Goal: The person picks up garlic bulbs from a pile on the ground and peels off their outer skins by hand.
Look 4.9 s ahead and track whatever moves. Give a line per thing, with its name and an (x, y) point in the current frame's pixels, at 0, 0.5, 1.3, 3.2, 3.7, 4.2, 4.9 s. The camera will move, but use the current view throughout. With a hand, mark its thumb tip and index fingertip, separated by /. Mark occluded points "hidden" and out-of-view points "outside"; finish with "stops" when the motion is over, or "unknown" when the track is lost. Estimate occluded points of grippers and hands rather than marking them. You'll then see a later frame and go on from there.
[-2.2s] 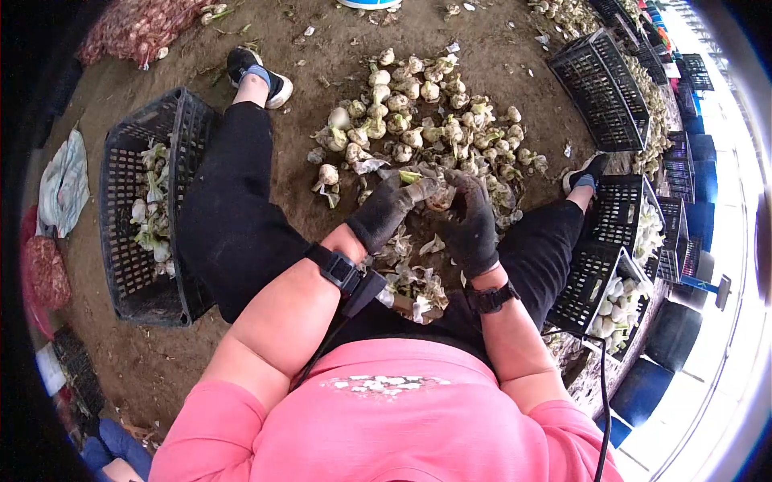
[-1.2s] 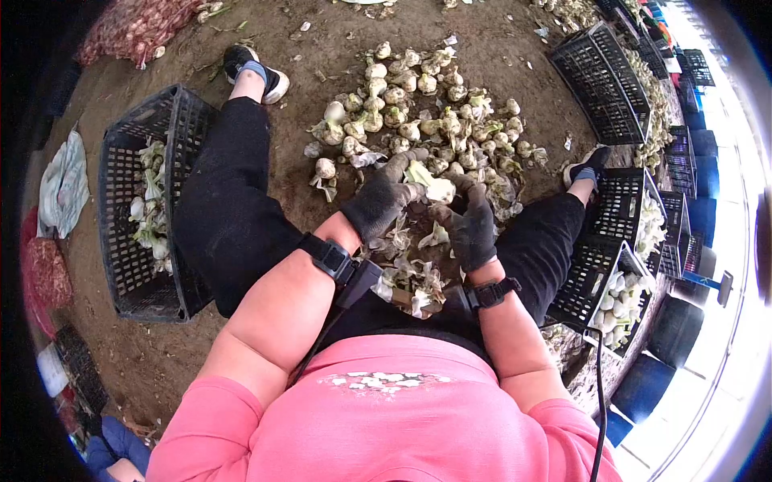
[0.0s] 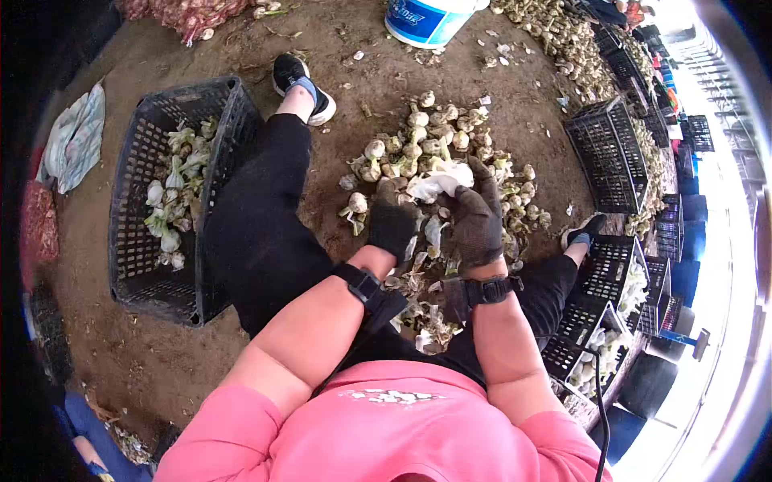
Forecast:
garlic bulb: (454, 177) (461, 217) (475, 233) (487, 272) (496, 295) hidden hidden
left hand: (407, 201)/(407, 179) (451, 217)/(454, 202) (439, 215)/(431, 201) (483, 279)/(497, 256) (490, 310)/(505, 271) (459, 287)/(463, 265) (451, 254)/(453, 226)
right hand: (462, 189)/(467, 159) (471, 215)/(464, 203) (476, 249)/(483, 214) (515, 267)/(501, 261) (507, 289)/(498, 275) (584, 253)/(580, 247) (489, 194)/(490, 178)

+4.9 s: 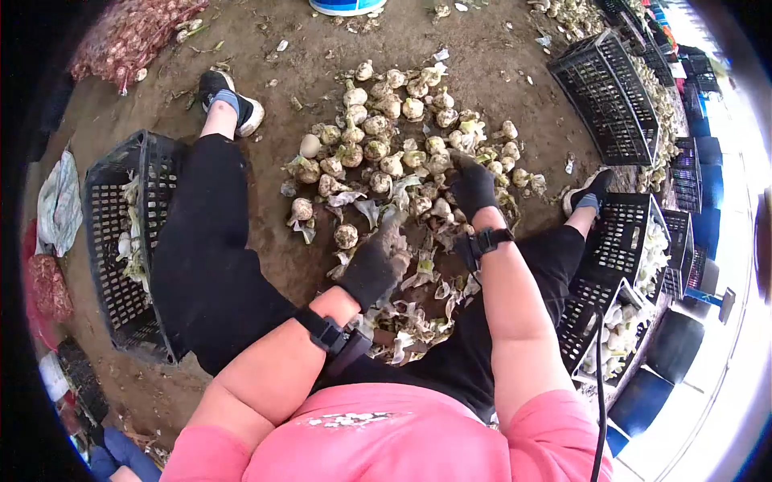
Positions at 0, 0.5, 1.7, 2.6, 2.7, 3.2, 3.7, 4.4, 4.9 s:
garlic bulb: hidden hidden (425, 282) (432, 274) (437, 277) (447, 268) (432, 272) (449, 267) (415, 264)
left hand: (400, 258)/(402, 221) (380, 246)/(385, 226) (414, 274)/(427, 252) (417, 272)/(428, 240) (413, 283)/(434, 242) (426, 288)/(438, 246) (416, 277)/(443, 250) (403, 268)/(399, 231) (412, 287)/(422, 245)
right hand: (448, 170)/(448, 150) (452, 317)/(449, 314) (420, 295)/(433, 259) (426, 282)/(444, 252) (444, 277)/(441, 251) (461, 271)/(457, 244) (434, 268)/(430, 250) (464, 273)/(466, 243) (435, 268)/(444, 265)

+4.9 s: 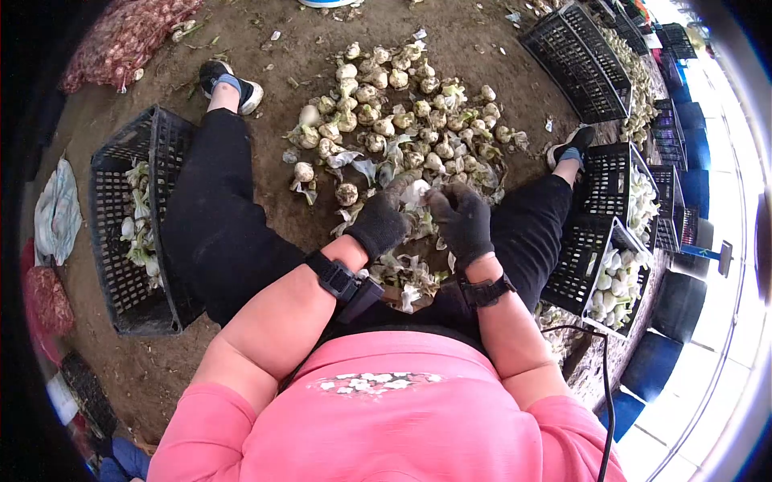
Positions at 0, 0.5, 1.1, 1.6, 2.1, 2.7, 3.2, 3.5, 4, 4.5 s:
garlic bulb: (415, 193) (432, 191) (428, 188) (468, 215) hidden hidden hidden hidden hidden hidden
garlic bulb: hidden hidden hidden hidden hidden hidden hidden hidden (397, 176) (412, 178)
left hand: (415, 214)/(420, 176) (424, 212)/(438, 171) (413, 202)/(430, 167) (444, 240)/(446, 205) (415, 217)/(406, 175) (386, 178)/(392, 168) (405, 176)/(402, 166) (383, 170)/(376, 154) (392, 185)/(393, 160) (391, 165)/(415, 158)
right hand: (434, 193)/(442, 194) (428, 209)/(427, 205) (445, 188)/(444, 189) (485, 205)/(475, 193) (506, 154)/(501, 142) (380, 80)/(371, 66) (408, 99)/(407, 80) (400, 100)/(397, 90) (404, 177)/(400, 173) (424, 183)/(425, 159)

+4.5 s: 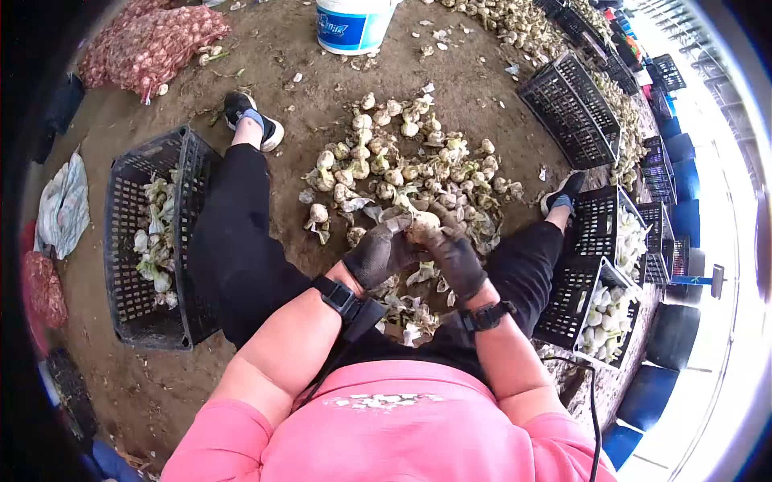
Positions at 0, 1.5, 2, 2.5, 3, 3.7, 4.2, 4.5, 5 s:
garlic bulb: (423, 225) (431, 241) (437, 231) (417, 237) (423, 232) (449, 260) hidden hidden hidden
left hand: (407, 213)/(428, 208) (404, 242)/(430, 226) (414, 246)/(408, 233) (408, 252)/(415, 219) (412, 253)/(425, 215) (446, 270)/(451, 265) (414, 281)/(422, 273) (412, 285)/(425, 270) (421, 260)/(424, 252)
right hand: (433, 230)/(434, 209) (443, 225)/(425, 215) (454, 230)/(450, 210) (421, 244)/(434, 244) (440, 233)/(441, 241) (459, 254)/(459, 239) (611, 283)/(619, 277) (513, 235)/(514, 232) (421, 207)/(428, 192)

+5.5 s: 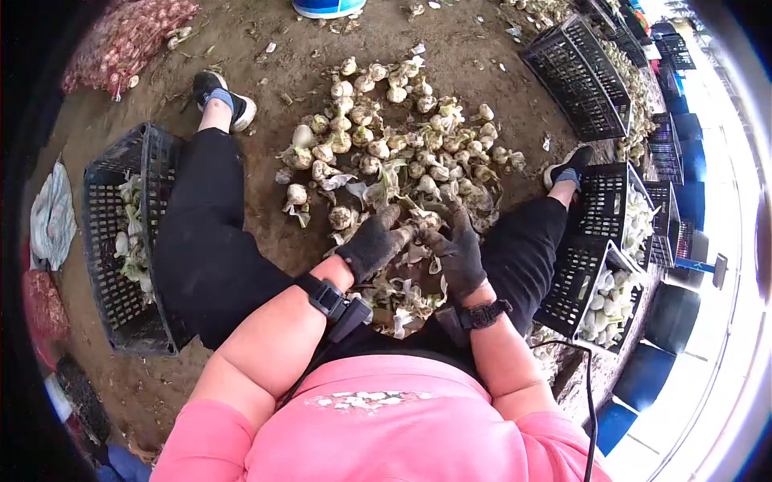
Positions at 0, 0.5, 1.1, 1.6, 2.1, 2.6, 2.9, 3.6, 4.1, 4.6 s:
garlic bulb: (428, 224) (420, 232) (417, 239) (427, 236) (409, 234) (418, 239) (430, 234) (595, 244) hidden hidden
garlic bulb: (340, 141) (340, 141) (340, 141) (340, 141) (340, 141) (340, 141) (340, 141) (340, 141) (340, 141) (350, 158)
left hand: (412, 225)/(423, 212) (411, 215)/(418, 199) (408, 240)/(433, 213) (394, 259)/(395, 245) (407, 246)/(419, 207) (403, 254)/(425, 221) (412, 262)/(437, 221) (414, 268)/(423, 229) (375, 203)/(375, 187) (352, 189)/(337, 159)
right hand: (423, 229)/(435, 194) (419, 240)/(437, 197) (435, 216)/(421, 214) (440, 222)/(437, 206) (423, 231)/(430, 231) (415, 241)/(415, 235) (441, 217)/(438, 212) (525, 236)/(516, 220) (358, 156)/(365, 149) (367, 152)/(364, 147)

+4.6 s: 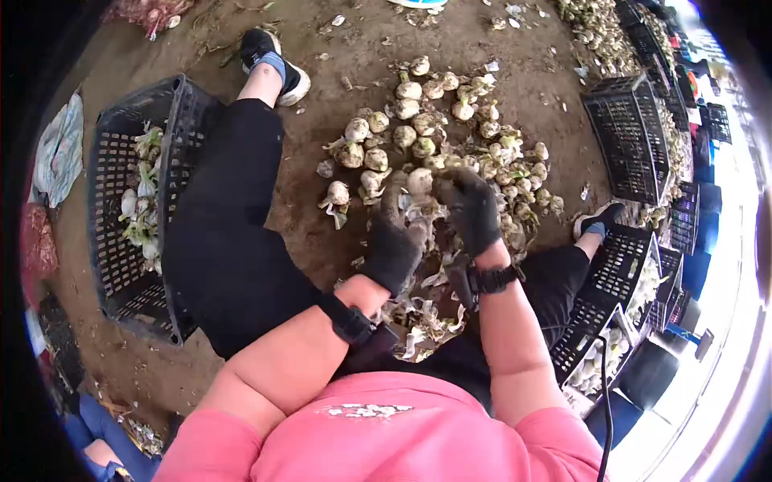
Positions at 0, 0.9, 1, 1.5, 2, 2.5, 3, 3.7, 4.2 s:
garlic bulb: (420, 182) (477, 272) (475, 268) (474, 278) (470, 285) (471, 271) (479, 269) (457, 266) (454, 264)
left hand: (416, 218)/(406, 180) (463, 273)/(475, 242) (457, 272)/(469, 238) (457, 292)/(492, 254) (432, 257)/(443, 250) (454, 270)/(460, 258) (433, 252)/(441, 231) (443, 276)/(454, 233) (442, 270)/(453, 237)
right hand: (439, 182)/(437, 174) (459, 282)/(490, 242) (462, 278)/(494, 241) (493, 260)/(480, 243) (491, 290)/(473, 268) (482, 267)/(476, 254) (496, 277)/(490, 246) (462, 279)/(476, 260) (468, 272)/(476, 265)

